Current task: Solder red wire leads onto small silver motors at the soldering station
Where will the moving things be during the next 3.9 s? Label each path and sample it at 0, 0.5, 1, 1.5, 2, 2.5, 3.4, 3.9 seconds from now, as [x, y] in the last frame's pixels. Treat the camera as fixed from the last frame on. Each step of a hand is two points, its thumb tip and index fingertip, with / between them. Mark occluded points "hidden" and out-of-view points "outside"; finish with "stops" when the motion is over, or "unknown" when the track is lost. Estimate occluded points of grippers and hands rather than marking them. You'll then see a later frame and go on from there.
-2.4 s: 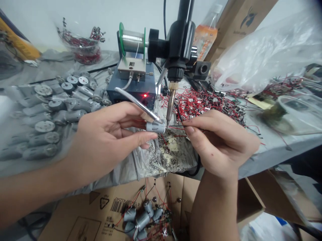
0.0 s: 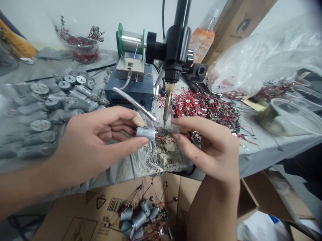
small silver motor: [146, 133] [142, 144] [146, 152] [146, 152] stops
black wire lead: [169, 134] [171, 142] [172, 145] [174, 147] [174, 146] [176, 148] [175, 147] [173, 146]
red wire lead: hidden hidden hidden hidden [201, 137] [235, 128] [225, 124] [216, 134]
left hand: [144, 139]/[144, 129] [136, 147]/[138, 139] [138, 150]/[142, 144] [137, 149]/[141, 144] [136, 148]/[142, 143] [136, 147]/[141, 144] [137, 146]/[144, 143] [136, 148]/[144, 146]
right hand: [177, 134]/[170, 131] [202, 134]/[194, 133] [215, 128]/[208, 132] [209, 136]/[206, 137] [205, 134]/[196, 134] [241, 123]/[237, 117] [223, 126]/[219, 128] [224, 128]/[220, 128]

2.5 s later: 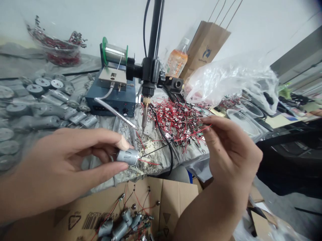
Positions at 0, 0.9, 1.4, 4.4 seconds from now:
red wire lead: [198, 131] [192, 129] [186, 137] hidden
right hand: [202, 127]/[199, 123] [191, 130]/[188, 131] [191, 131]/[189, 131] [194, 134]/[186, 130]

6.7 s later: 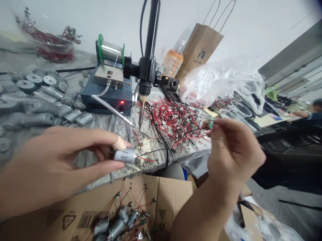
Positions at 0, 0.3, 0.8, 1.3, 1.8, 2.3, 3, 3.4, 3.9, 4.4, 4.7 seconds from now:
wire lead with green board: [208, 125] [194, 128] [184, 125] hidden hidden hidden hidden hidden hidden hidden hidden
left hand: [111, 147]/[114, 144] [113, 145]/[118, 146] [116, 147]/[122, 145] [116, 147]/[122, 146] [116, 146]/[120, 146] [113, 150]/[120, 147] [114, 149]/[119, 146] [119, 147]/[121, 145] [116, 149]/[122, 147] [119, 155]/[121, 146] [115, 151]/[116, 145]
right hand: [205, 124]/[201, 122] [199, 129]/[195, 128] [191, 131]/[191, 117] [198, 138]/[194, 130] [188, 131]/[185, 129] [187, 128]/[182, 125] [176, 129]/[177, 126] [182, 124]/[188, 123] [179, 130]/[183, 118] [186, 124]/[181, 121] [197, 117]/[198, 114]

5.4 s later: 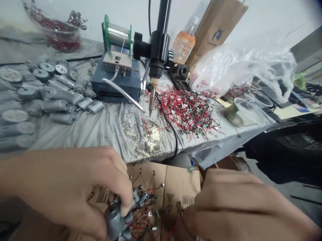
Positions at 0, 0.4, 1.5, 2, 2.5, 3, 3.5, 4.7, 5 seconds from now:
small silver motor: [131, 182] [127, 211] [102, 207] stops
small silver motor: hidden hidden hidden hidden hidden hidden [98, 115] [139, 122] [139, 123]
right hand: [214, 231]/[185, 217] outside unknown

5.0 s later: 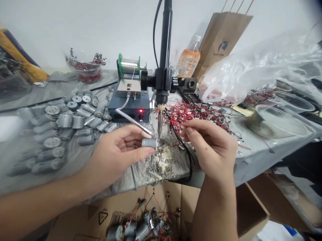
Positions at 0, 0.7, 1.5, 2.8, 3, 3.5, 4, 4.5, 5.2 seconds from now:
red wire lead: [179, 130] [175, 127] [178, 136] [171, 137] stops
left hand: [157, 153]/[150, 140] [160, 140]/[151, 141] [157, 143]/[153, 141] [158, 152]/[149, 135] [161, 155]/[150, 135] [159, 149]/[150, 136] [157, 152]/[150, 138] stops
right hand: [186, 130]/[182, 127] [182, 131]/[174, 131] [184, 135]/[182, 139] [175, 137]/[173, 141] [175, 137]/[172, 142] [175, 137]/[171, 143] [175, 137]/[170, 143] stops

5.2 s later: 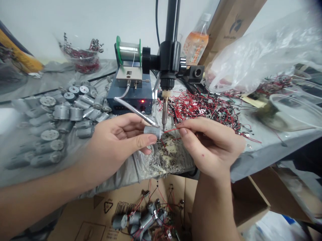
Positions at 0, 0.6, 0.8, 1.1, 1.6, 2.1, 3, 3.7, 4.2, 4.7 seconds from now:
left hand: [160, 145]/[154, 129] [161, 145]/[154, 130] [162, 141]/[154, 129] [160, 138]/[153, 129] [162, 139]/[154, 125] [162, 138]/[155, 121] [174, 123]/[161, 106] [162, 137]/[155, 120] [164, 140]/[155, 121] [165, 141]/[155, 122]

